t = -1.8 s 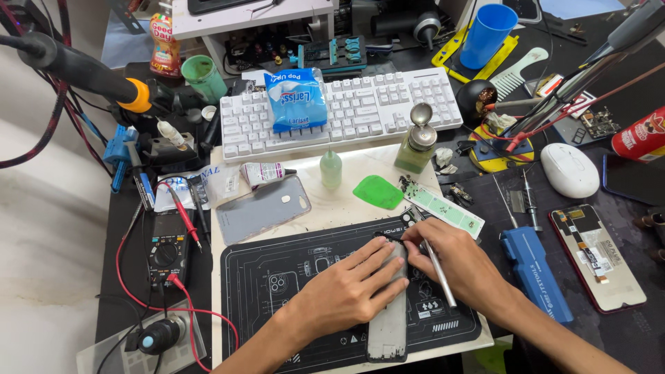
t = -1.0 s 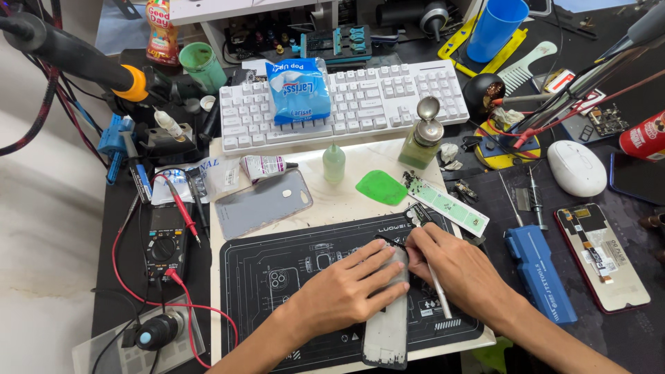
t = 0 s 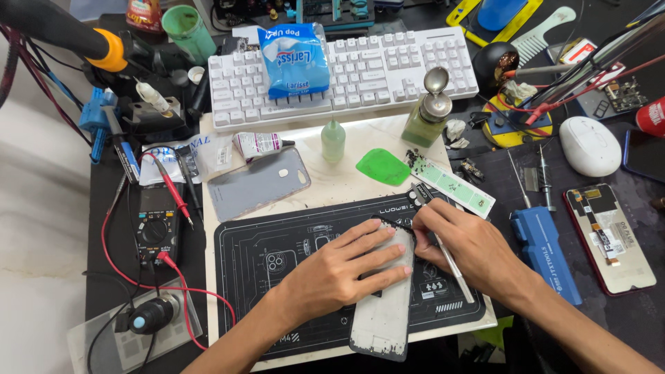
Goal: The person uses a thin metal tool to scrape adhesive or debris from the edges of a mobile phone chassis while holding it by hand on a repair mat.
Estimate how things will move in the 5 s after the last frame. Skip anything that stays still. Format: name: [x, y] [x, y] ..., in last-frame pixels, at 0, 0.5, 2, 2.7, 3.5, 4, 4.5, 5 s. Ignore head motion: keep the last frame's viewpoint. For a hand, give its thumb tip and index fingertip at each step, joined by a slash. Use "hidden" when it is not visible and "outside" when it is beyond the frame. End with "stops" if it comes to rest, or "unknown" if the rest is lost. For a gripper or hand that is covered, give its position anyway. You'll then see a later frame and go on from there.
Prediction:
silver phone chassis: [383, 291] [382, 290] [376, 290] [382, 296] [382, 294] [355, 298] [365, 305] [359, 305]
thin metal craft knife: [451, 263] [452, 261] [485, 238] [454, 272] [464, 256] [456, 266] [415, 288] [403, 287]
left hand: [379, 281]/[407, 268] [380, 280]/[405, 268] [379, 279]/[405, 272] [382, 286]/[410, 276] [384, 283]/[411, 274] [345, 293]/[363, 268] [353, 305]/[359, 269] [347, 308]/[358, 274]
right hand: [419, 249]/[425, 234] [419, 248]/[424, 228] [434, 224]/[428, 214] [426, 248]/[422, 232] [425, 232]/[429, 226] [414, 241]/[405, 251] [382, 276]/[385, 265] [376, 274]/[380, 261]

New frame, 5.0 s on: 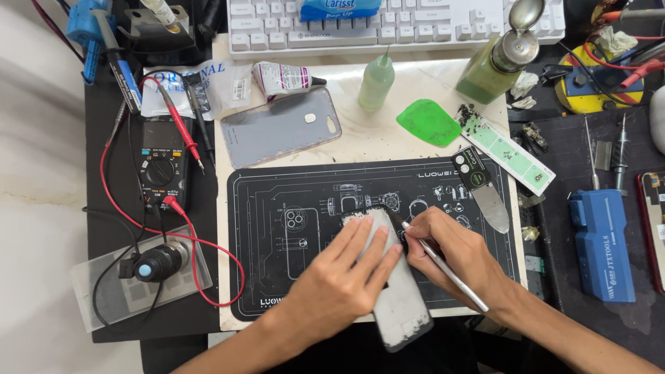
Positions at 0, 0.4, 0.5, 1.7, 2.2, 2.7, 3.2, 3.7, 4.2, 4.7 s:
silver phone chassis: [389, 278] [366, 275] [370, 277] [383, 281] [392, 281] [370, 278] [386, 281] [390, 289] [379, 289] [358, 282]
left hand: [375, 280]/[390, 245] [352, 265]/[383, 244] [356, 268]/[386, 245] [368, 279]/[391, 247] [377, 276]/[395, 247] [356, 270]/[385, 249] [372, 283]/[391, 249] [375, 289]/[394, 257] [369, 284]/[390, 256] [345, 267]/[381, 254]

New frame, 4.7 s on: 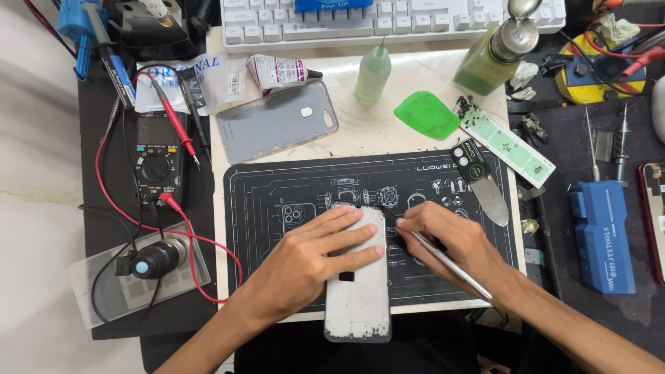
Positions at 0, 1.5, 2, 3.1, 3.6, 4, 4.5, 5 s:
silver phone chassis: [356, 274] [365, 276] [373, 277] [376, 278] [375, 278] [379, 281] [368, 275] [357, 272]
left hand: [343, 260]/[378, 246] [354, 264]/[382, 247] [354, 263]/[386, 245] [358, 267]/[388, 245] [352, 263]/[387, 246] [359, 275]/[387, 248] [354, 268]/[384, 247] [332, 255]/[377, 245]

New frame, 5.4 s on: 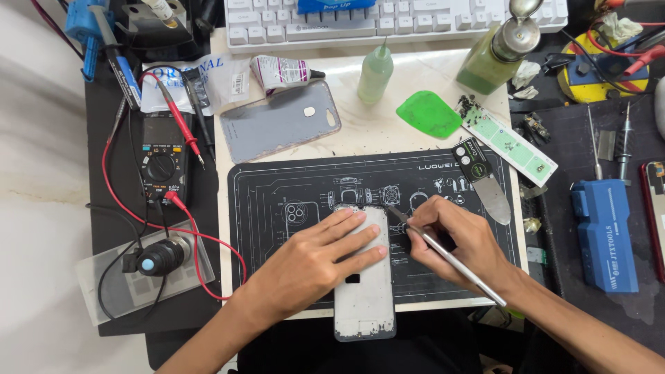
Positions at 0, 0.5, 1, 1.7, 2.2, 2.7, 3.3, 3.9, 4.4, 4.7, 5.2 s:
silver phone chassis: [363, 273] [359, 270] [356, 268] [346, 263] [363, 272] [368, 273] [386, 271] [369, 247] [353, 235] [353, 239] [361, 248]
thin metal craft knife: [448, 257] [442, 257] [443, 260] [454, 247] [447, 263] [451, 280] [472, 276] [450, 264] [472, 252] [462, 240] [460, 271]
left hand: [350, 268]/[379, 247] [348, 261]/[379, 246] [338, 255]/[378, 247] [330, 243]/[372, 244] [354, 255]/[390, 234] [333, 240]/[369, 205] [350, 250]/[351, 226] [330, 220]/[343, 191] [389, 257]/[364, 203] [380, 254]/[373, 204] [390, 262]/[366, 214]
right hand: [411, 240]/[417, 225] [406, 243]/[411, 226] [405, 239]/[413, 226] [415, 237]/[416, 220] [404, 250]/[399, 235] [415, 263]/[410, 245] [433, 253]/[433, 240] [430, 249]/[415, 229] [437, 221]/[429, 193] [431, 222]/[440, 211] [423, 252]/[434, 242]

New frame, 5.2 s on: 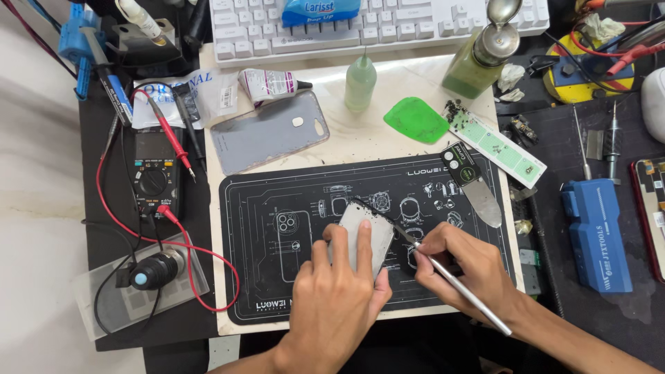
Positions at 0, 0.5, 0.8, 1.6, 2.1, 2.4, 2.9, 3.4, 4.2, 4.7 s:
silver phone chassis: [353, 260] [363, 268] [367, 272] [368, 273] [361, 267] [354, 263] [356, 265] [344, 255] stops
right hand: [416, 262]/[427, 252] [418, 257]/[425, 247] [413, 259]/[424, 247] [413, 260]/[424, 250] [414, 259]/[423, 248] [413, 259]/[415, 246] [416, 257]/[424, 246] [415, 252]/[416, 237] [413, 264]/[420, 252] [413, 262]/[421, 252]

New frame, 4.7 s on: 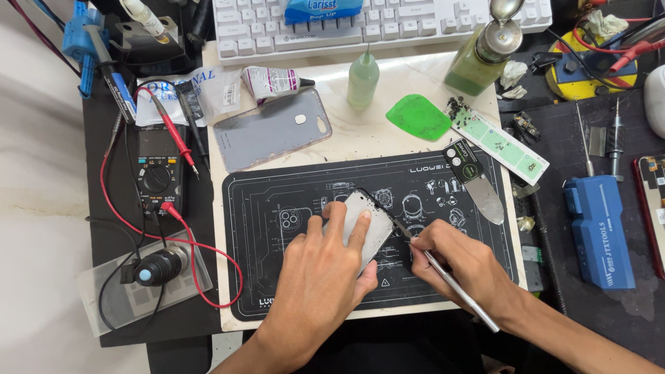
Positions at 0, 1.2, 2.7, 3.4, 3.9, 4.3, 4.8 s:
thin metal craft knife: [448, 277] [434, 273] [443, 275] [440, 271] [439, 268] [445, 271] [459, 273]

